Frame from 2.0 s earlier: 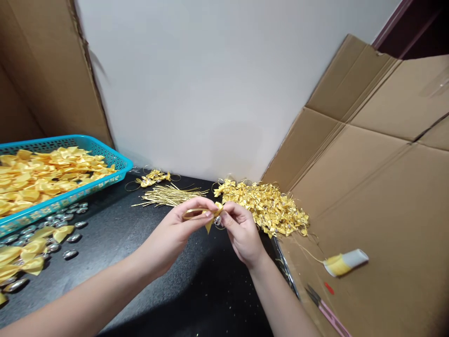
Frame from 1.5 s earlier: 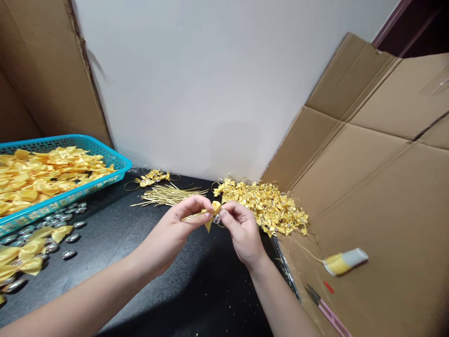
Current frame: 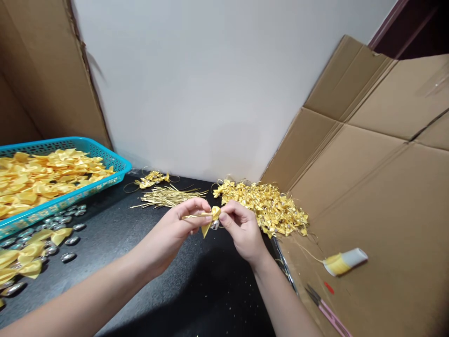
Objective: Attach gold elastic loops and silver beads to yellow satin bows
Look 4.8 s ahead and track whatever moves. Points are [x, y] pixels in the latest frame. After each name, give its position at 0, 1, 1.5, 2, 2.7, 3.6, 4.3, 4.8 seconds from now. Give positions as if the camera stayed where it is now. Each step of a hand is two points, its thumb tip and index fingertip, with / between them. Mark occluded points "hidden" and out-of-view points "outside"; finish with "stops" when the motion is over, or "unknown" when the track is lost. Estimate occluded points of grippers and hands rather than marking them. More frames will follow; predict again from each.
yellow satin bow with gold loop and silver bead: [213, 218] [206, 211] [209, 213] [208, 214] [209, 219] [207, 222] [207, 228] [209, 215]
left hand: [215, 215]/[209, 213] [209, 210]/[201, 208] [210, 214]/[206, 212] [211, 212]/[202, 208] [211, 219]/[202, 214] [213, 222]/[210, 226] [211, 228]/[207, 230] [213, 213]/[211, 216]
right hand: [218, 213]/[218, 224] [212, 219]/[208, 218] [216, 215]/[211, 218] [232, 208]/[226, 211] [242, 195]/[242, 198] [241, 197]/[238, 201] [227, 203]/[225, 206] [236, 202]/[231, 202]

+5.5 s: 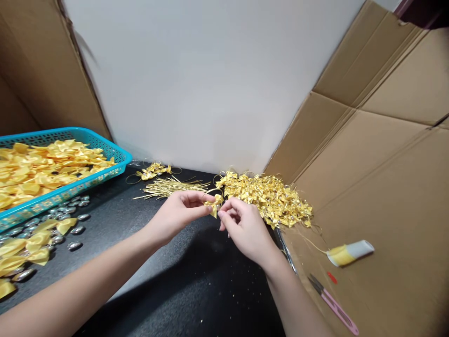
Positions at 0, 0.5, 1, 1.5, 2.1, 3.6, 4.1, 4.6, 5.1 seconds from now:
yellow satin bow with gold loop and silver bead: [215, 204] [217, 204] [218, 204] [218, 204] [216, 203] [206, 227] [207, 230] [208, 233] [208, 234]
left hand: [216, 209]/[216, 203] [217, 208]/[214, 205] [215, 207]/[211, 204] [216, 207]/[211, 204] [215, 203]/[212, 203] [203, 231]/[203, 232] [202, 233]/[204, 237] [204, 238]/[203, 242] [202, 237]/[202, 241]
right hand: [221, 213]/[221, 220] [220, 215]/[220, 221] [222, 214]/[221, 221] [223, 215]/[222, 221] [218, 210]/[219, 214] [218, 235]/[218, 242] [210, 239]/[208, 246] [235, 227]/[233, 229] [211, 243]/[210, 251]

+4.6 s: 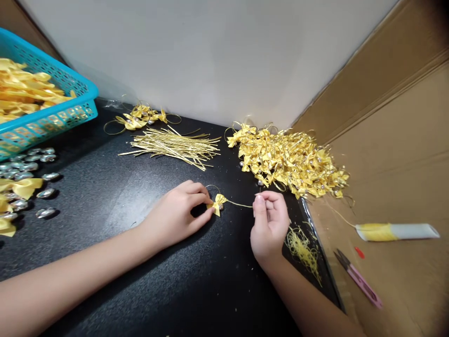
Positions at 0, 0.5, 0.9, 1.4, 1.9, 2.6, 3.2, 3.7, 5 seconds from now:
left hand: [214, 208]/[213, 210] [211, 206]/[211, 209] [213, 205]/[209, 210] [214, 205]/[209, 212] [212, 206]/[207, 193] [214, 208]/[211, 210] [212, 208]/[215, 212] [215, 214]/[217, 218] [221, 207]/[216, 213]
right hand: [256, 199]/[252, 201] [223, 212]/[222, 221] [222, 212]/[221, 221] [222, 211]/[220, 219] [226, 209]/[224, 218] [228, 212]/[223, 218] [228, 212]/[222, 217] [227, 212]/[224, 218] [222, 211]/[224, 217]

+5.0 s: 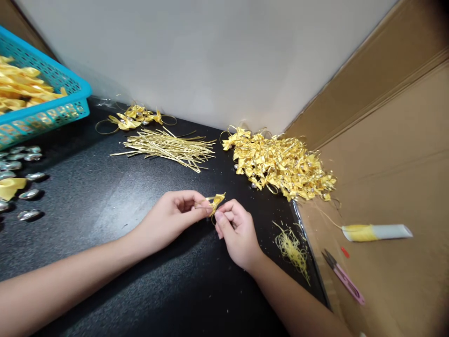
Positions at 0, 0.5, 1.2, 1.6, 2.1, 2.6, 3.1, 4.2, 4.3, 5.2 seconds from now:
yellow satin bow with gold loop and silver bead: [216, 203] [212, 195] [216, 212] [217, 209] [216, 210] [216, 209] [215, 212] [215, 208] stops
left hand: [215, 209]/[210, 216] [211, 199]/[207, 197] [210, 212]/[207, 215] [209, 210]/[207, 212] [212, 213]/[209, 215] [212, 214]/[209, 217] [209, 213]/[207, 219] stops
right hand: [216, 213]/[218, 220] [243, 204]/[238, 207] [221, 213]/[217, 216] [223, 214]/[218, 217] [223, 214]/[217, 218] [224, 215]/[219, 218] [220, 222]/[220, 235] [217, 220]/[213, 231] stops

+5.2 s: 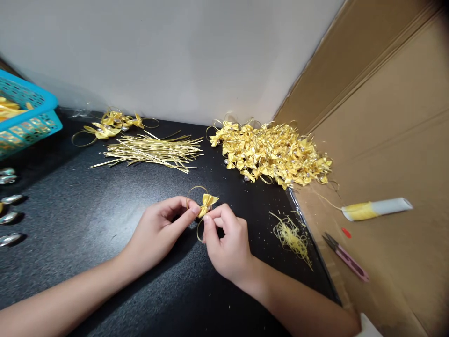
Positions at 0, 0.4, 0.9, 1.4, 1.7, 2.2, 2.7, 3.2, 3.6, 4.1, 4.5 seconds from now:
yellow satin bow with gold loop and silver bead: [207, 204] [207, 205] [204, 207] [199, 210] [197, 211] [198, 210] [200, 208] [201, 207] [202, 205] stops

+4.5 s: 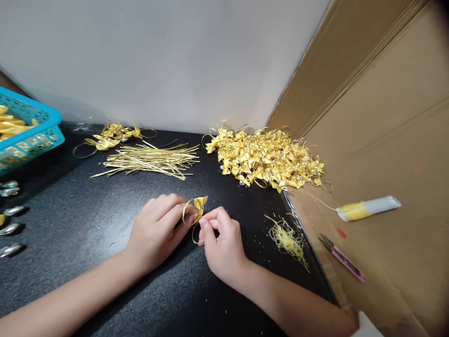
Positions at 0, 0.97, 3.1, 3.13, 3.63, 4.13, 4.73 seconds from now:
yellow satin bow with gold loop and silver bead: [199, 208] [200, 208] [202, 200] stops
left hand: [192, 212]/[190, 217] [198, 213]/[196, 226] [198, 208]/[196, 209] [198, 208]/[196, 209] [199, 208]/[197, 210] [198, 209]/[196, 207] [199, 209]/[197, 205]

